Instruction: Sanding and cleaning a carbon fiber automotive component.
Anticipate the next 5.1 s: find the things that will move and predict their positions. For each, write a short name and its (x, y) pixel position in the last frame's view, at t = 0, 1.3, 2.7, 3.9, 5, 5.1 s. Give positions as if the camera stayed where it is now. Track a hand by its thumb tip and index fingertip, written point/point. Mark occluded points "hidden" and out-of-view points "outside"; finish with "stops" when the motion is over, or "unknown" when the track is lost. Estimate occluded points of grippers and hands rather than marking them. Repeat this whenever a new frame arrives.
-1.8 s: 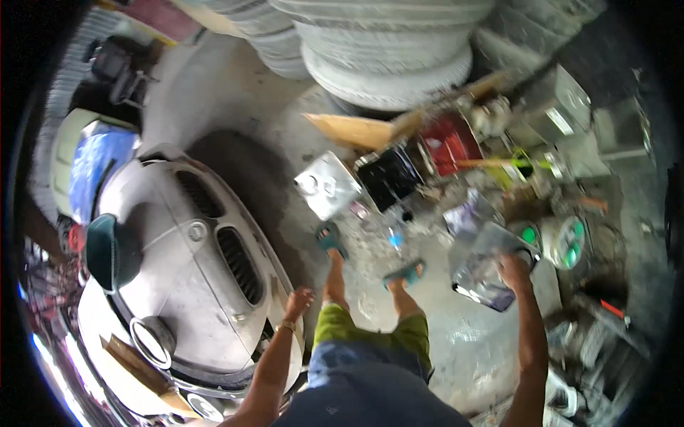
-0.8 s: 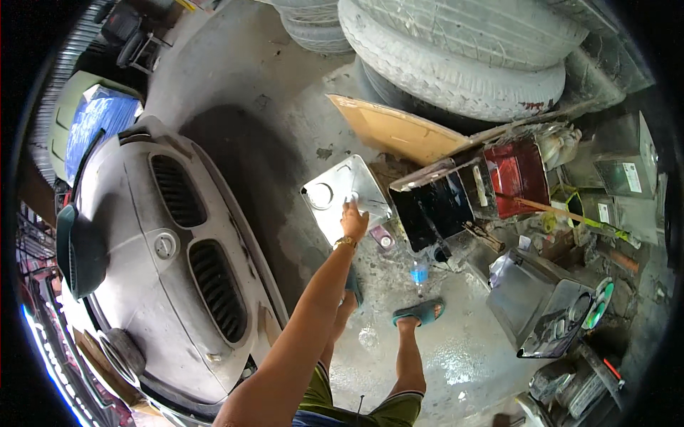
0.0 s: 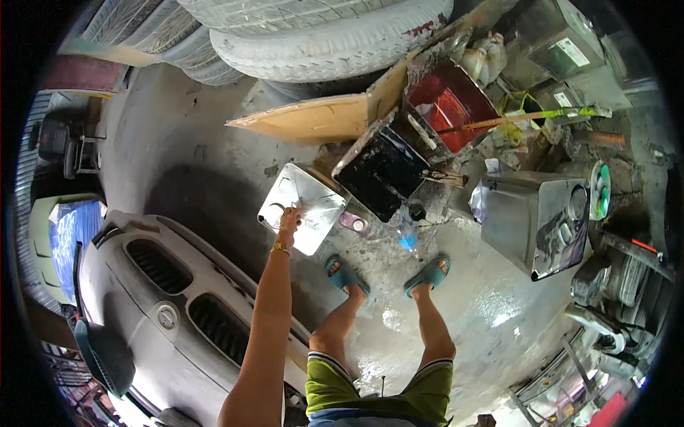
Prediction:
clean silver square metal can: (303, 208) (355, 317) (399, 306) (412, 278) (429, 285) (428, 285)
small crumpled stained rag: hidden hidden hidden (470, 371) (465, 284) (467, 283)
left hand: (299, 204)/(297, 211) (343, 329)/(338, 330) (397, 323)/(396, 309) (401, 297)/(405, 289) (390, 283)/(385, 278) (398, 271)/(392, 268)
right hand: (480, 415)/(479, 416) (526, 383)/(523, 386) (480, 425)/(478, 425) (467, 370)/(470, 364) (465, 282)/(470, 280) (465, 282)/(470, 280)

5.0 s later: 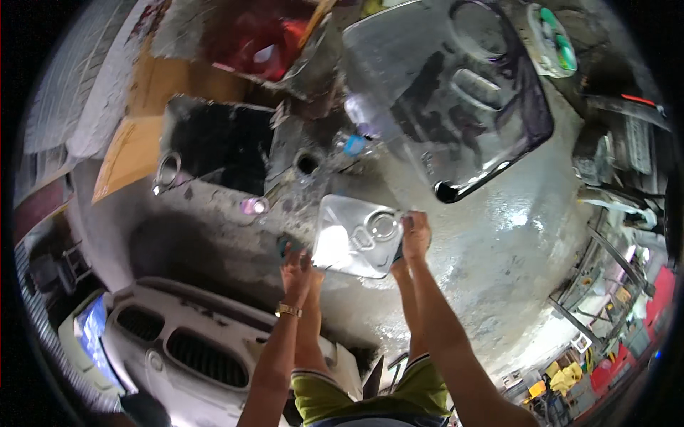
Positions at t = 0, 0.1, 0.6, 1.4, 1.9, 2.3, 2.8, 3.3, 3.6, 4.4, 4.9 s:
clean silver square metal can: (358, 237) (358, 237) (360, 239) (415, 237) (422, 225) (426, 220) (427, 224) (383, 240) (352, 234) (426, 304) hidden
small crumpled stained rag: (406, 219) (410, 215) (423, 216) (439, 217) (441, 204) (445, 203) (443, 200) hidden hidden (522, 325) (526, 378)
left hand: (312, 253)/(306, 249) (316, 236)/(311, 234) (320, 229)/(313, 235) (394, 245)/(393, 243) (434, 220)/(429, 213) (449, 219)/(445, 208) (436, 224)/(436, 209) (346, 236)/(347, 223) (321, 224)/(317, 223) (427, 304)/(419, 297) (569, 267)/(564, 265)
right hand: (406, 215)/(411, 211) (407, 216)/(412, 211) (408, 217)/(413, 213) (443, 213)/(443, 210) (446, 203)/(444, 201) (447, 201)/(444, 199) (446, 200)/(443, 199) (425, 217)/(427, 214) (397, 211)/(401, 208) (527, 325)/(520, 323) (530, 377)/(527, 376)

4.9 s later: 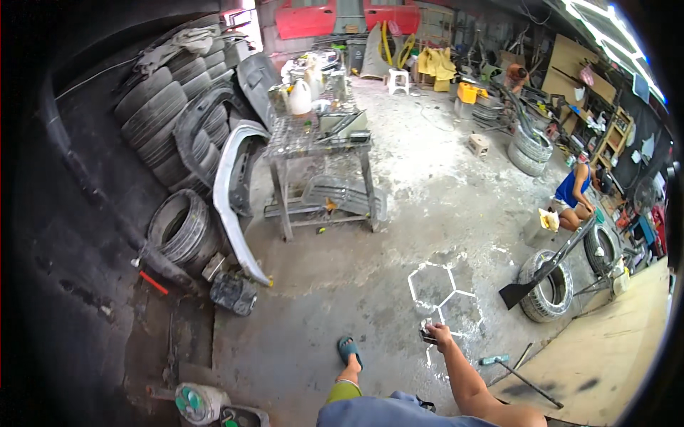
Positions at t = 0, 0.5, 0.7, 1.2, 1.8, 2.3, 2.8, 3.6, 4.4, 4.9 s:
small crumpled stained rag: (427, 332) (469, 378) (481, 308) (476, 176) (435, 115) (411, 86) (365, 63) (314, 71) (314, 71) (324, 72)
left hand: (296, 412)/(298, 414) (296, 244)/(297, 247) (340, 207)/(339, 210) (375, 237)/(373, 239) (386, 126)/(385, 130) (385, 139)/(383, 141) (365, 112)/(366, 112) (385, 99)/(386, 100) (384, 97)/(385, 98) (380, 96)/(380, 97)
right hand: (427, 324)/(427, 326) (464, 370)/(469, 370) (461, 338)/(463, 342) (474, 174)/(474, 175) (463, 164)/(464, 167) (411, 83)/(409, 84) (365, 61)/(363, 62) (316, 69)/(314, 70) (316, 69)/(315, 71) (324, 69)/(324, 72)

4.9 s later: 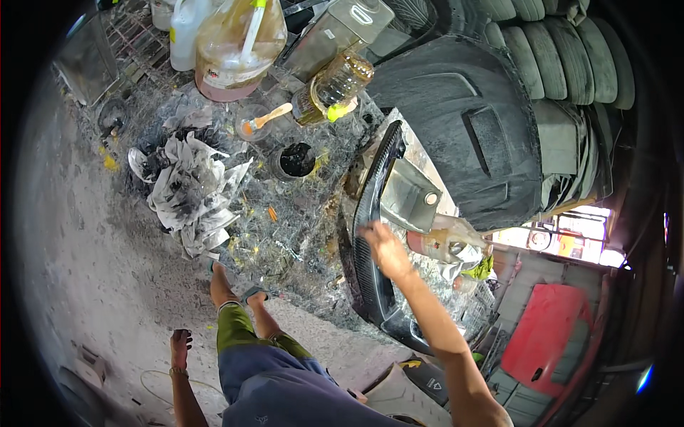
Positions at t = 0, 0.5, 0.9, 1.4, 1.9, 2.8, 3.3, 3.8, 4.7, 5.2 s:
small crumpled stained rag: (363, 233) (365, 184) (371, 300) (362, 209) (395, 354) (346, 355) (348, 343) (348, 344) (358, 352) (356, 344)
left hand: (185, 329)/(188, 329) (191, 332)/(193, 331) (196, 331)/(199, 330) (199, 339)/(202, 338) (199, 328)/(202, 328) (402, 296)/(389, 290) (403, 304)/(384, 300) (383, 304)/(379, 300) (380, 308)/(370, 302) (380, 309)/(372, 304)
right hand: (376, 243)/(363, 231) (376, 193)/(370, 184) (378, 307)/(370, 300) (371, 220)/(365, 213) (400, 352)/(396, 351) (347, 352)/(352, 338) (349, 338)/(352, 335) (351, 341)/(351, 334) (359, 350)/(359, 340) (357, 341)/(355, 333)

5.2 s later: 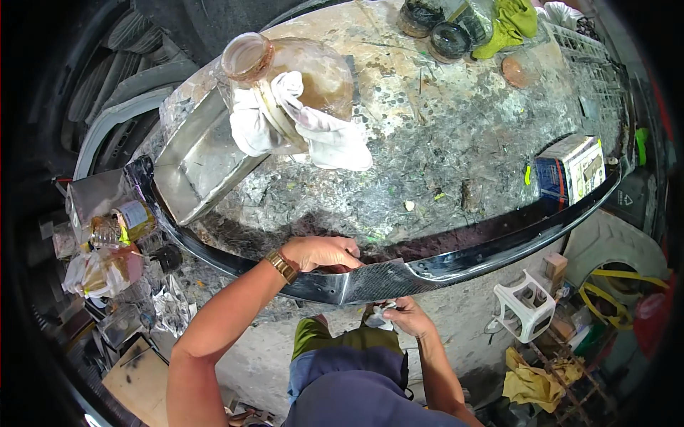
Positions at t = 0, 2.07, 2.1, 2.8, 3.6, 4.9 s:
small crumpled stained rag: (383, 315) (366, 313) (368, 314) (412, 325) (239, 269) (281, 284)
left hand: (363, 264)/(360, 259) (373, 269)/(371, 267) (376, 269)/(374, 267) (383, 255)/(379, 249) (161, 256)/(160, 247) (207, 256)/(206, 240)
right hand: (382, 310)/(376, 300) (372, 308)/(364, 295) (372, 308)/(364, 295) (409, 325)/(406, 302) (244, 272)/(230, 260) (292, 287)/(280, 283)

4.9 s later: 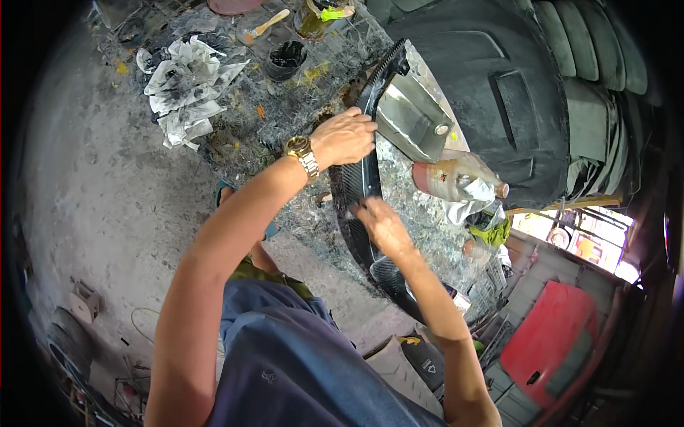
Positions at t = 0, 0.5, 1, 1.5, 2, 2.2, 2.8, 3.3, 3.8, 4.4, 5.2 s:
small crumpled stained rag: (357, 210) (363, 224) (369, 258) (371, 269) (372, 274) (352, 203) (366, 244) (387, 279) (392, 271) (370, 263) (355, 256)
left hand: (370, 145)/(368, 134) (361, 141)/(365, 133) (359, 139)/(367, 136) (358, 140)/(368, 135) (360, 136)/(369, 135) (361, 136)/(370, 133) (357, 135)/(365, 134) (355, 136)/(370, 133) (350, 131)/(372, 125) (341, 124)/(367, 122) (336, 117)/(367, 116)
right hand: (368, 221)/(359, 210) (371, 230)/(363, 219) (376, 258)/(368, 248) (378, 268)/(368, 256) (372, 278)/(368, 271) (360, 218)/(353, 209) (375, 255)/(366, 240) (392, 282)/(388, 276) (388, 271)/(392, 265) (369, 271)/(381, 268) (359, 264)/(368, 262)

